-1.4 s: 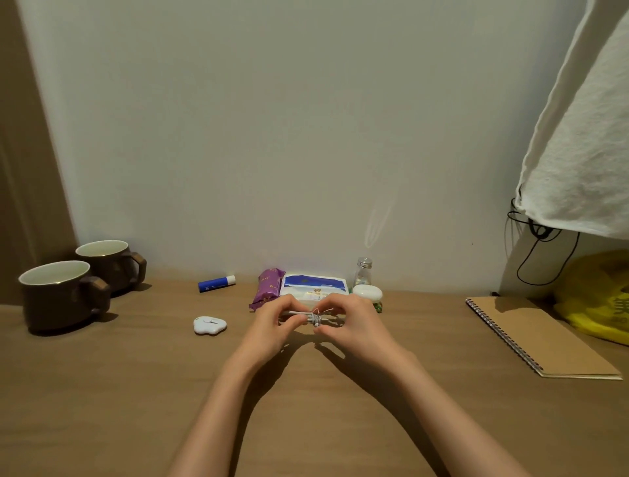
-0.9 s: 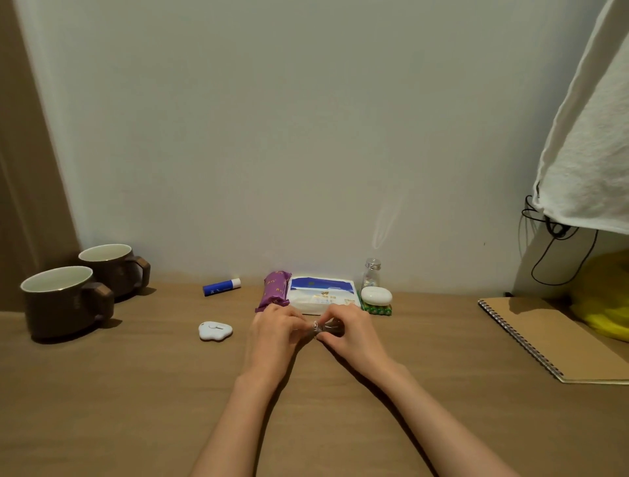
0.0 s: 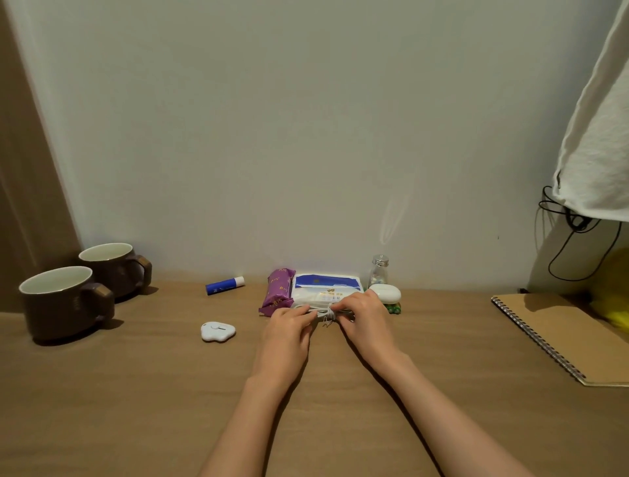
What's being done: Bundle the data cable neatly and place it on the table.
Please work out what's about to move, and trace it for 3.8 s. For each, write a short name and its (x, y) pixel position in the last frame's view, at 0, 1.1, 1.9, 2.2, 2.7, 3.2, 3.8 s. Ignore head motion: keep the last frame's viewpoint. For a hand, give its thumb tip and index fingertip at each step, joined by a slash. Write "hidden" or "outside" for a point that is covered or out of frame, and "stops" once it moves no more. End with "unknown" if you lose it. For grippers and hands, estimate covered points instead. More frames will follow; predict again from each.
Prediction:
small white cloud-shaped case: (218, 331) (218, 331) (235, 324) (259, 323) (273, 324) (272, 323) (276, 321)
blue glue stick with white end: (225, 285) (217, 286) (269, 263) (389, 293) (393, 317) (393, 313) (390, 312)
left hand: (312, 320)/(318, 302) (226, 334)/(222, 303) (240, 328)/(240, 305) (264, 324)/(264, 307) (277, 328)/(275, 312) (280, 330)/(271, 306) (275, 330)/(268, 311)
right hand: (336, 313)/(331, 306) (227, 289)/(224, 277) (280, 270)/(273, 256) (395, 300)/(387, 284) (399, 327)/(391, 313) (400, 319)/(395, 309) (393, 316)/(392, 308)

